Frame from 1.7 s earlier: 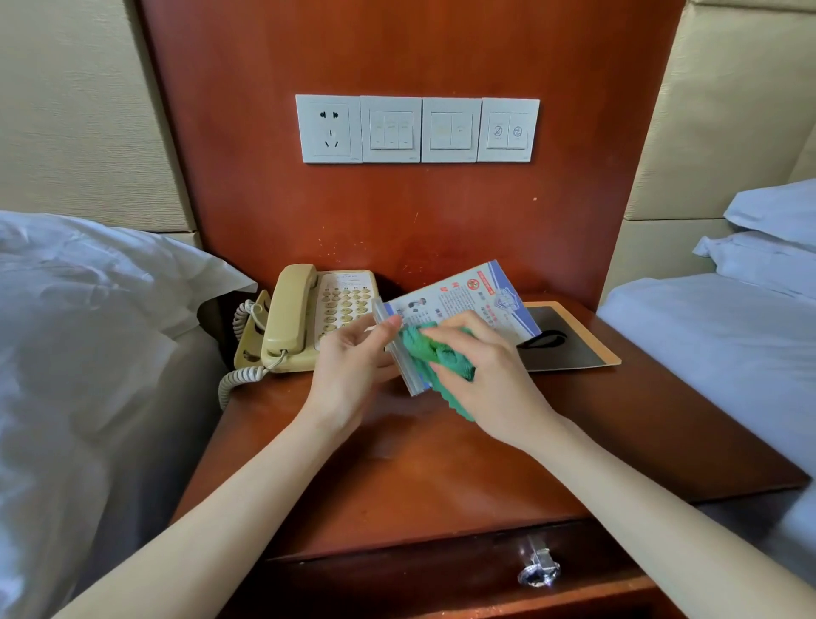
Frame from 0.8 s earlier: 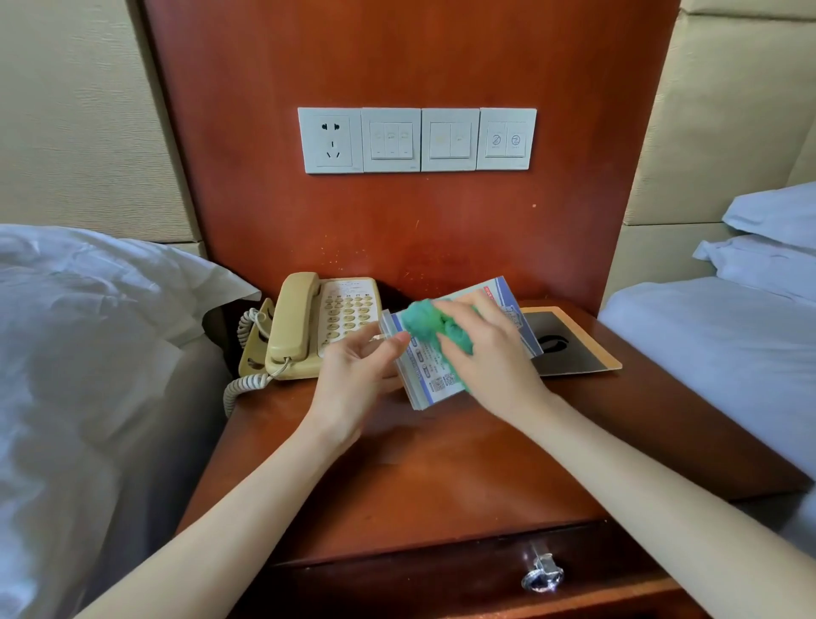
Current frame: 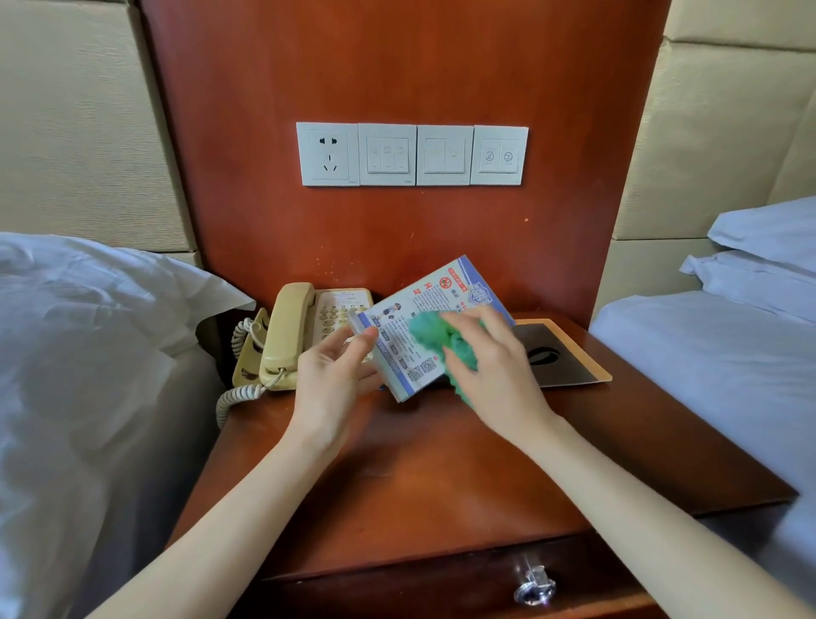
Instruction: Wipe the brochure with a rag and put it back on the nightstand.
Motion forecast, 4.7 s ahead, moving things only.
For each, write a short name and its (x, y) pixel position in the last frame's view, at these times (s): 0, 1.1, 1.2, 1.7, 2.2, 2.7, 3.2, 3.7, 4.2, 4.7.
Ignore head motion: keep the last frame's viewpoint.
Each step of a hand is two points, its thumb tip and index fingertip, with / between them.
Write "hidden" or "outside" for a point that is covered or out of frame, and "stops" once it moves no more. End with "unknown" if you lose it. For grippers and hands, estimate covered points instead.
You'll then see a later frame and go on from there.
blue brochure in acrylic stand: (431, 325) (440, 309) (440, 327) (447, 338) (424, 318) (440, 334) (451, 359) (411, 321) (414, 311) (406, 304)
green rag: (442, 342) (525, 316) (528, 317) (475, 298) (420, 356) (506, 297) (413, 303) (391, 359) (424, 341) (494, 330)
left hand: (371, 329)/(379, 322) (374, 339)/(349, 277) (363, 319)/(379, 308) (394, 337)/(410, 331) (356, 330)/(385, 320) (370, 330)/(390, 322) (394, 335)/(405, 325) (339, 318)/(373, 320) (352, 326)/(388, 335) (365, 321)/(367, 314)
right hand: (449, 351)/(443, 313) (505, 322)/(510, 297) (502, 325)/(507, 301) (466, 334)/(455, 271) (431, 396)/(397, 361) (507, 307)/(498, 280) (410, 315)/(394, 284) (416, 394)/(384, 386) (420, 376)/(398, 355) (484, 326)/(487, 299)

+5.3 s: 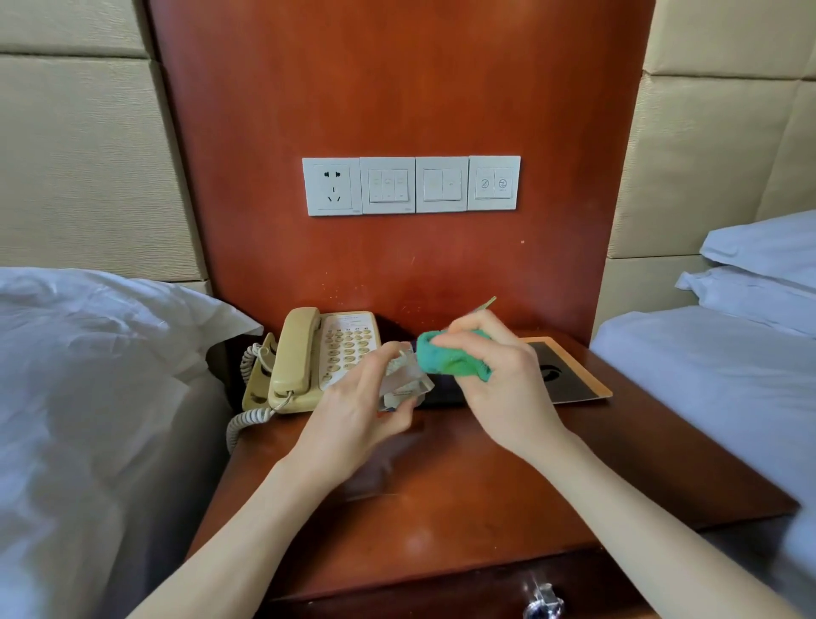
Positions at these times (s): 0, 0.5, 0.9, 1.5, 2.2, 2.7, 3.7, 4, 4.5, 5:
blue brochure in acrylic stand: (442, 341) (473, 347) (412, 311) (406, 318) (371, 347) (352, 346) (410, 326) (436, 307) (506, 277) (484, 293)
green rag: (451, 355) (523, 346) (505, 364) (462, 369) (519, 313) (405, 383) (510, 440) (545, 452) stops
left hand: (412, 403)/(406, 351) (434, 408)/(430, 365) (358, 349)/(363, 332) (353, 350)/(358, 339) (372, 361)/(377, 353) (361, 357)/(364, 351) (407, 350)/(419, 348) (431, 327)/(439, 323) (476, 284)/(484, 278) (459, 300)/(464, 296)
right hand: (457, 365)/(432, 339) (521, 337)/(514, 315) (505, 356)/(490, 332) (466, 351)/(458, 328) (514, 303)/(524, 275) (405, 389)/(384, 362) (511, 458)/(486, 427) (529, 446)/(512, 421) (524, 317)/(514, 292) (508, 305)/(505, 300)

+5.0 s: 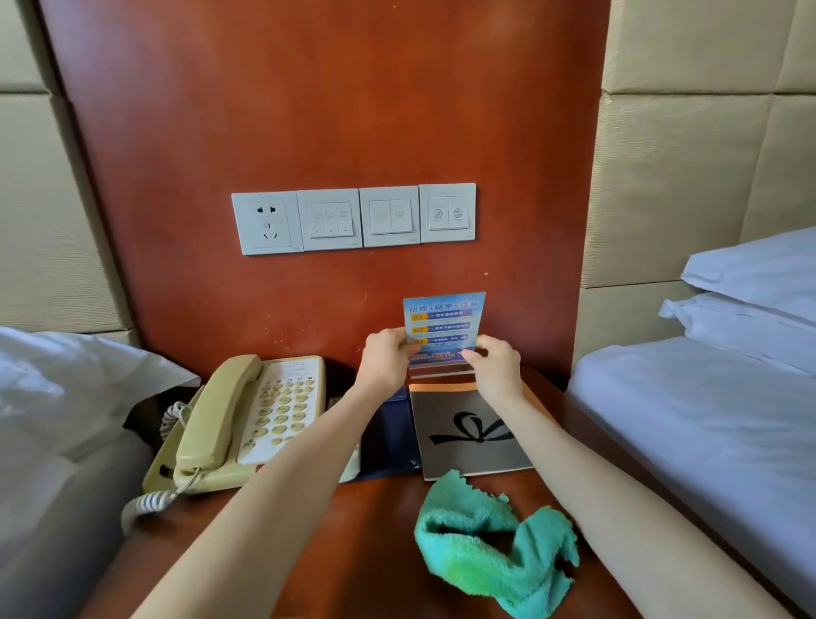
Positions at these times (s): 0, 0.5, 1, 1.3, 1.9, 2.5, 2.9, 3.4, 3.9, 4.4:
green rag: (495, 546) (495, 546) (495, 546) (495, 546) (495, 546) (495, 546) (516, 564) (587, 553) outside outside
left hand: (413, 342)/(420, 337) (408, 351)/(410, 351) (405, 352)/(411, 354) (413, 359)/(412, 360) (412, 347)/(419, 359) (417, 535)/(458, 506) (436, 572)/(455, 560) (539, 541)/(514, 529) outside outside
right hand: (468, 346)/(466, 339) (470, 358)/(464, 358) (478, 371)/(464, 354) (477, 376)/(465, 356) (474, 348)/(467, 325) (498, 574)/(479, 485) (541, 588)/(548, 582) (719, 585)/(703, 572) outside outside

